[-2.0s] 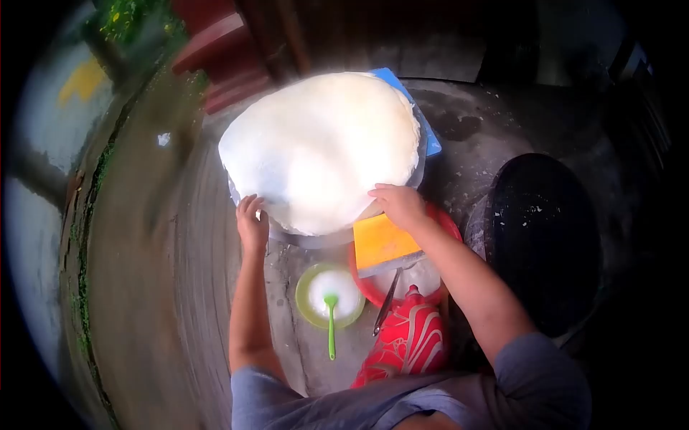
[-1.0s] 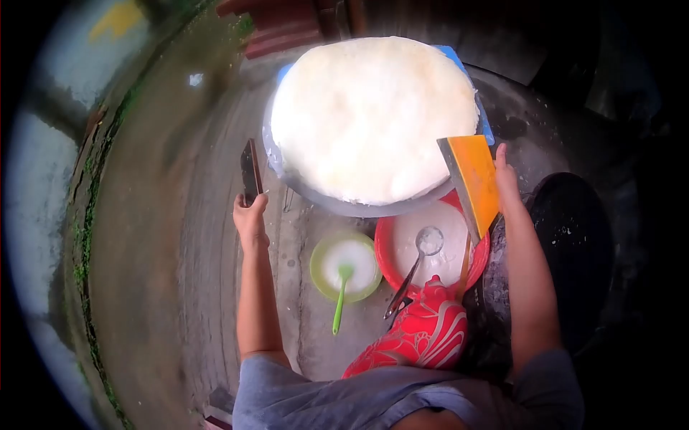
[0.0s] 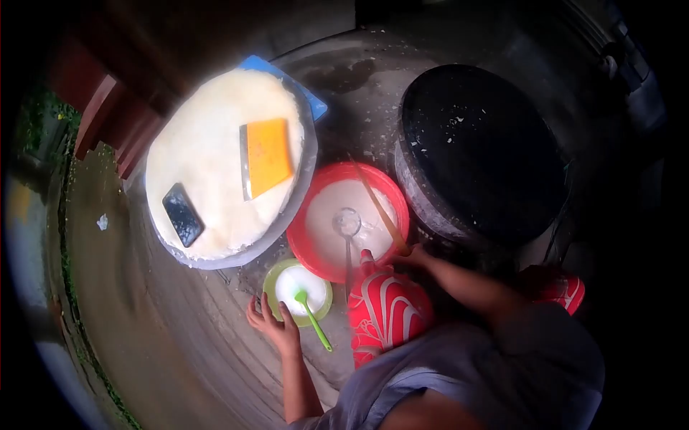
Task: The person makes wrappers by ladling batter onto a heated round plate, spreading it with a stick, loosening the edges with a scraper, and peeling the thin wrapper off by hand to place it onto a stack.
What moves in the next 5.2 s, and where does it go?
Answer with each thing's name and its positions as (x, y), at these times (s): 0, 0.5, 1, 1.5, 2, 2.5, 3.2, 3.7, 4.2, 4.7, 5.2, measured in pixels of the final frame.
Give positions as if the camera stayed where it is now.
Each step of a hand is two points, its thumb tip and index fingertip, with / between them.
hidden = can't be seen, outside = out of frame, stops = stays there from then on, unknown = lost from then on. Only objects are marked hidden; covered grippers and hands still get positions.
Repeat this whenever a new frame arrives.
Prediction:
wooden spreading stick: (379, 206) (512, 191) (558, 191) (572, 211) (537, 186) (418, 250) (315, 276) (317, 278) (326, 264) (437, 242) (467, 216)
green plastic brush: (313, 319) (313, 319) (313, 319) (313, 319) (310, 314) (307, 308) (312, 294) (303, 294) (302, 296) (310, 303) (310, 303)
metal ladle: (348, 245) (348, 245) (348, 245) (348, 245) (348, 245) (348, 245) (348, 245) (348, 245) (348, 245) (354, 274) (348, 249)
left hand: (280, 306)/(263, 295) (317, 323)/(306, 312) (336, 328)/(328, 317) (340, 321)/(332, 310) (338, 325)/(331, 314) (327, 323)/(318, 315) (324, 321)/(326, 322) (315, 315)/(320, 316) (315, 315)/(316, 317) (342, 257)/(358, 258) (343, 275)/(337, 272)
right hand: (394, 256)/(412, 244) (485, 238)/(499, 212) (533, 211)/(545, 196) (558, 248)/(568, 234) (522, 231)/(531, 208) (472, 283)/(458, 264) (348, 261)/(337, 257) (353, 256)/(338, 259) (380, 241)/(367, 238) (488, 258)/(477, 248) (519, 255)/(512, 243)

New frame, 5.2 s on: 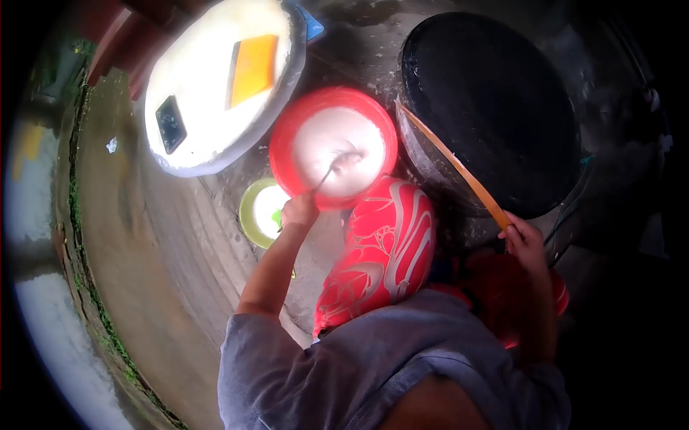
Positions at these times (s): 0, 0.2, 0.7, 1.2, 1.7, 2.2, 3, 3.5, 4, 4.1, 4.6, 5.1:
wooden spreading stick: (458, 164) (453, 165) (453, 164) (453, 162) (460, 157) (472, 162) (494, 101) (493, 114) (483, 91) (487, 61) (467, 77) (495, 63)
metal ladle: (326, 176) (334, 176) (322, 160) (341, 179) (321, 184) (294, 129) (426, 76) (422, 74) outside outside (371, 98) (341, 159)
left hand: (314, 201)/(310, 197) (326, 201)/(323, 204) (322, 181)/(317, 185) (334, 204)/(332, 208) (305, 213)/(316, 215) (269, 191)/(293, 190) (435, 96)/(441, 96) (434, 93)/(427, 85) (459, 5)/(484, 6) (466, 3)/(492, 3) (360, 131)/(384, 117) (329, 185)/(348, 175)

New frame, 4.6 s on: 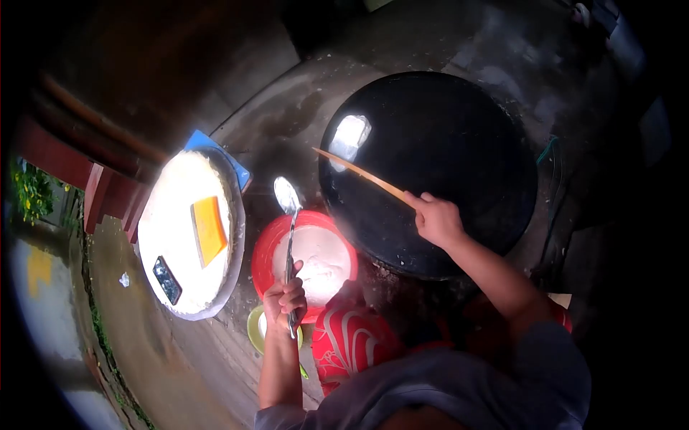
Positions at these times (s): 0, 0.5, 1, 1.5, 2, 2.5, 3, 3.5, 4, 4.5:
wooden spreading stick: (368, 176) (395, 140) (399, 135) (423, 127) (428, 109) (459, 127) (449, 128) (492, 125) (519, 130) (504, 133)
metal ladle: (291, 242) (299, 285) (301, 283) (300, 283) (301, 283) (299, 282) (301, 282) (300, 281) (285, 279) (293, 286)
left hand: (284, 279)/(298, 261) (295, 311)/(306, 299) (295, 310)/(306, 299) (297, 309)/(307, 299) (298, 310)/(308, 302) (298, 310)/(306, 302) (296, 311)/(304, 304) (289, 305)/(298, 299) (272, 296)/(280, 289) (288, 294)/(288, 293)
right hand: (423, 211)/(411, 190) (424, 176)/(422, 158) (432, 179)/(426, 157) (441, 172)/(444, 148) (446, 146)/(446, 132) (464, 177)/(473, 154) (463, 177)/(465, 156) (499, 173)/(505, 155) (533, 163)/(530, 147) (520, 166)/(513, 158)

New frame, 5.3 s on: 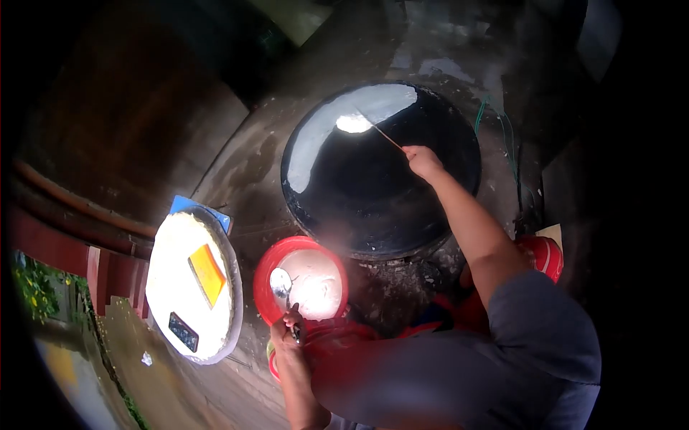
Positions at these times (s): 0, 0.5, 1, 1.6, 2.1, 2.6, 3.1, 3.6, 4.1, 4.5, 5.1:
wooden spreading stick: (384, 133) (365, 158) (388, 152) (363, 193) (380, 252) (318, 238) (342, 272) (337, 265) (384, 261) (413, 255) (408, 256)
metal ladle: (287, 302) (288, 300) (288, 300) (288, 304) (285, 311) (281, 318) (282, 320) (285, 321) (289, 319) (290, 319) (294, 312)
left hand: (287, 310)/(289, 309) (289, 310)/(291, 307) (291, 312)/(297, 307) (290, 315)/(296, 310) (288, 324)/(294, 319) (285, 327)/(291, 324) (286, 330)/(291, 325) (289, 330)/(294, 326) (290, 328)/(293, 326) (291, 326)/(292, 326) (294, 318)/(295, 317)
right hand: (408, 153)/(403, 148) (405, 167)/(398, 162) (423, 173)/(416, 168) (411, 202)/(402, 196) (409, 283)/(400, 265) (329, 265)/(328, 237) (349, 307)/(350, 272) (349, 296)/(347, 266) (389, 293)/(392, 265) (423, 292)/(419, 263) (444, 283)/(434, 268)

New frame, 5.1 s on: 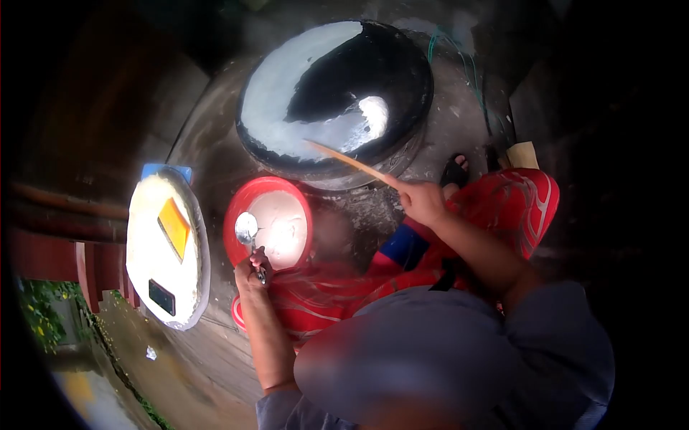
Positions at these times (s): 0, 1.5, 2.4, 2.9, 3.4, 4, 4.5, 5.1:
wooden spreading stick: (358, 164) (395, 39) (365, 17) (382, 42) (401, 44) (362, 63) (324, 82) (304, 125)
metal ladle: (253, 245) (248, 223) (247, 205) (246, 208) (245, 221) (241, 228) stops
left hand: (255, 252)/(254, 250) (250, 230)/(248, 227) (248, 217)/(247, 215) (247, 220)/(251, 214) (247, 234)/(251, 229) (245, 238)/(250, 233) stops
right hand: (404, 193)/(388, 174) (434, 57)/(418, 45) (401, 33)/(389, 24) (412, 62)/(405, 59) (417, 69)/(412, 59) (386, 81)/(378, 78) (356, 89)/(347, 86) (354, 142)/(336, 131)

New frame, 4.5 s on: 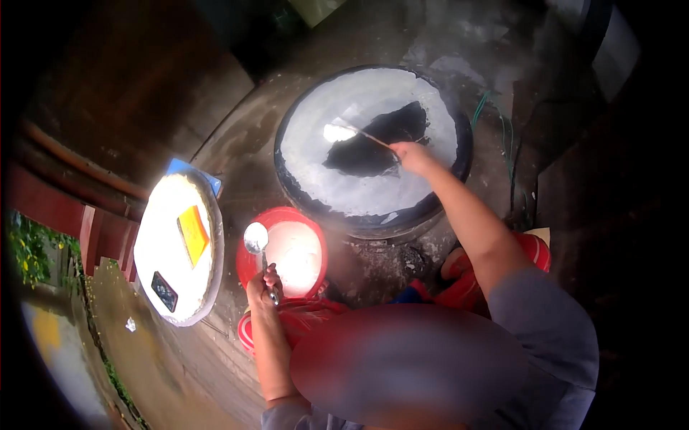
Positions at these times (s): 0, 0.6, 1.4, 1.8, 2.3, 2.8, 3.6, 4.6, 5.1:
wooden spreading stick: (370, 137) (344, 181) (399, 150) (419, 137) (440, 130) (400, 156) (356, 198) (447, 155) (450, 165)
right hand: (399, 152)/(391, 146) (387, 208)/(372, 194) (428, 183)/(421, 169) (445, 174)/(441, 164) (459, 156)/(453, 149) (437, 180)/(432, 174) (398, 234)/(384, 218) (473, 201)/(469, 180) (486, 192)/(478, 184)

